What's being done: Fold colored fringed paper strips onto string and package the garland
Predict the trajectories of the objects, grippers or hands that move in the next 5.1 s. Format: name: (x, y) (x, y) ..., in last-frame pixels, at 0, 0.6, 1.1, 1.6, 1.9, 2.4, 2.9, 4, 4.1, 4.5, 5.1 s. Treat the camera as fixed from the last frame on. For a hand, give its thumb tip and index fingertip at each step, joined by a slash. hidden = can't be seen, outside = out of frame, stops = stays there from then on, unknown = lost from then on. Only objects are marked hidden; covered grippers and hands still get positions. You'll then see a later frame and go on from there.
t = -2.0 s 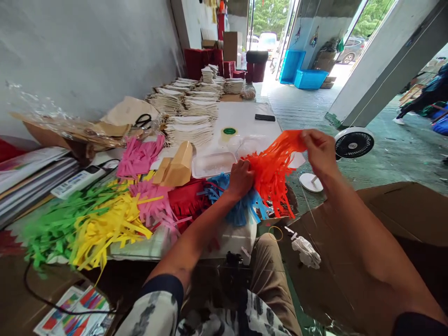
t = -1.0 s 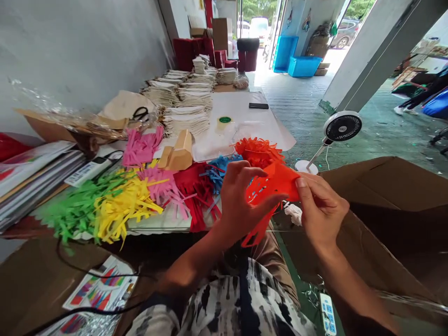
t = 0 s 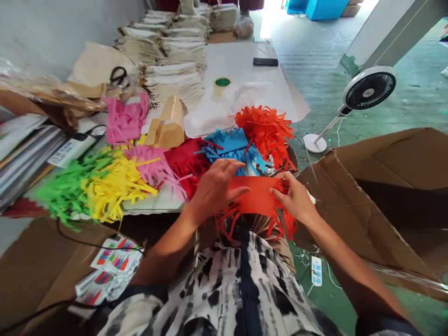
orange fringed paper strip: (258, 197) (257, 197) (254, 194) (253, 193) (247, 193) (258, 194) (260, 192) (263, 193) (262, 193) (263, 198) (262, 201)
left hand: (251, 195)/(249, 172) (252, 210)/(259, 204) (243, 194)/(240, 198) (235, 191)/(233, 193) (220, 190)/(228, 173) (265, 217)/(263, 195) (262, 218)/(264, 197) (264, 215)/(264, 196) (263, 214)/(264, 198) (255, 216)/(261, 203) (253, 215)/(258, 203)
right hand: (270, 188)/(275, 183) (271, 215)/(264, 207) (267, 194)/(272, 197) (267, 191)/(273, 194) (267, 191)/(273, 193) (268, 189)/(274, 192) (273, 204)/(266, 196) (278, 189)/(275, 186) (282, 189)/(279, 184) (285, 212)/(290, 215) (270, 214)/(265, 211)

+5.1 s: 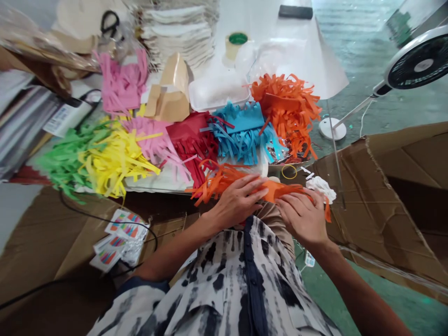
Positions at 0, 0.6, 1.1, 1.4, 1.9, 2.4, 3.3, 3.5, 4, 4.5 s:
orange fringed paper strip: (273, 190) (267, 189) (265, 188) (266, 188) (276, 189) (263, 188) (268, 185) (267, 186) (269, 187) (274, 187)
left hand: (263, 205)/(269, 193) (257, 190)/(253, 192) (254, 183)/(249, 186) (254, 182)/(247, 185) (263, 192)/(271, 192) (243, 189)/(250, 192) (257, 182)/(252, 184) (256, 181)/(251, 183) (258, 186)/(263, 188) (266, 186)/(264, 188)
right hand: (281, 205)/(275, 201) (281, 192)/(284, 195) (280, 187)/(285, 193) (279, 186)/(287, 192) (293, 196)/(288, 185) (289, 202)/(281, 195) (281, 185)/(284, 188) (281, 185)/(285, 188) (286, 193)/(274, 189) (288, 195)/(281, 191)

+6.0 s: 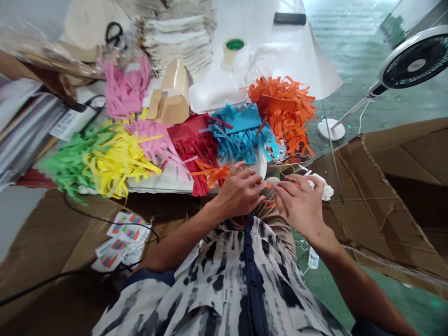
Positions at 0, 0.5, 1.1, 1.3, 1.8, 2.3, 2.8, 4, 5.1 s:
orange fringed paper strip: (270, 186) (222, 189) (271, 215) (278, 207) (272, 196) (245, 187) (217, 174) (227, 178) (248, 182)
left hand: (264, 195)/(267, 188) (265, 201)/(268, 202) (296, 206)/(289, 204) (302, 195)/(288, 190) (294, 185)/(281, 182) (259, 163)/(258, 165) (223, 148)/(226, 156) (235, 170)/(238, 173) (257, 175)/(255, 174)
right hand: (276, 192)/(272, 187) (278, 203)/(272, 201) (303, 191)/(295, 186) (296, 176)/(294, 175) (288, 170)/(287, 174) (262, 120)/(258, 123) (226, 102)/(224, 99) (242, 165)/(238, 167) (268, 170)/(262, 170)

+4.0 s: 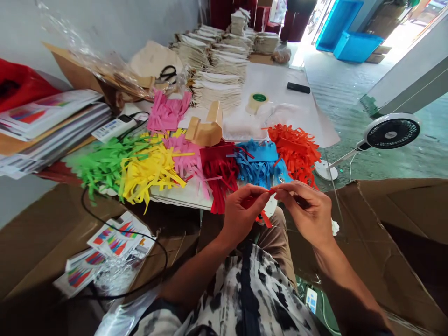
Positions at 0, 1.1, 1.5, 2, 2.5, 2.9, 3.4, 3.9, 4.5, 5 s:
orange fringed paper strip: (262, 200) (286, 206) (296, 208) (303, 208) (305, 210) (304, 211) (302, 213) (313, 216) (317, 217) (334, 178)
left hand: (272, 194)/(270, 197) (289, 201)/(282, 200) (296, 205)/(290, 205) (302, 208)/(298, 209) (302, 211)/(300, 213) (298, 209)/(294, 211) (301, 215)/(300, 211) (300, 216)/(297, 220) (304, 217)/(297, 227) (294, 202)/(288, 210)
right hand: (278, 191)/(272, 191) (294, 198)/(288, 197) (301, 203)/(295, 205) (305, 208)/(299, 206) (305, 208)/(301, 209) (300, 212)/(300, 210) (300, 215)/(301, 213) (311, 212)/(313, 212) (308, 213)/(304, 209) (378, 166)/(370, 169)

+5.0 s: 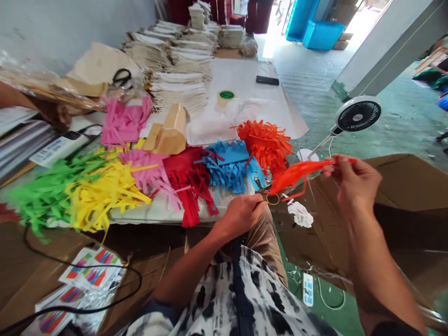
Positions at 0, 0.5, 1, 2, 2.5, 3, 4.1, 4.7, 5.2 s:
orange fringed paper strip: hidden hidden hidden hidden (260, 141) (257, 139) (328, 112) (281, 230) (258, 233)
left hand: (266, 203)/(262, 212) (245, 144)/(248, 138) (243, 142)/(248, 138) (252, 143)/(252, 143) (252, 143)/(253, 142) (250, 135)/(251, 140) (275, 99)/(282, 103) (294, 216)/(272, 211) (250, 208)/(250, 191)
right hand: (339, 155)/(333, 158) (274, 175)/(273, 170) (260, 135)/(263, 140) (294, 202)/(305, 210) (265, 145)/(269, 144) (263, 136)/(260, 139) (354, 100)/(349, 104) (319, 204)/(305, 165) (300, 214)/(301, 216)

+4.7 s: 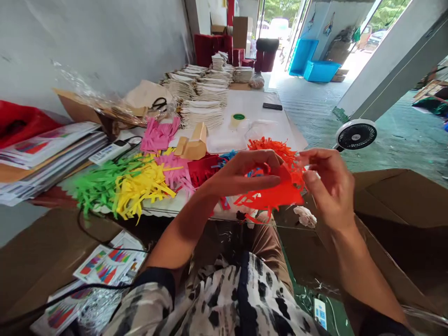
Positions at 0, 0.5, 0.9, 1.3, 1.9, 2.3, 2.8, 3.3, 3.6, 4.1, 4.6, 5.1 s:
orange fringed paper strip: (279, 189) (264, 209) (267, 212) (258, 206) (262, 206) (262, 206) (265, 205) (263, 206) (259, 203) (266, 207) (264, 210) (259, 211)
left hand: (285, 178)/(273, 180) (258, 190)/(258, 181) (265, 231)/(266, 201) (260, 223)/(267, 214) (250, 204)/(249, 205) (251, 202)/(246, 202) (268, 222)/(271, 212) (255, 216)/(257, 215) (247, 202)/(244, 204) (264, 221)/(267, 215) (259, 221)/(263, 221) (250, 210)/(247, 213)
right hand: (301, 173)/(294, 155) (295, 195)/(297, 202) (276, 199)/(282, 203) (266, 231)/(264, 210) (276, 209)/(278, 214) (274, 207)/(279, 213) (276, 206)/(280, 206) (279, 222)/(275, 218) (278, 221)/(276, 219) (270, 221)/(269, 215) (269, 226)/(267, 218) (272, 213)/(274, 216)

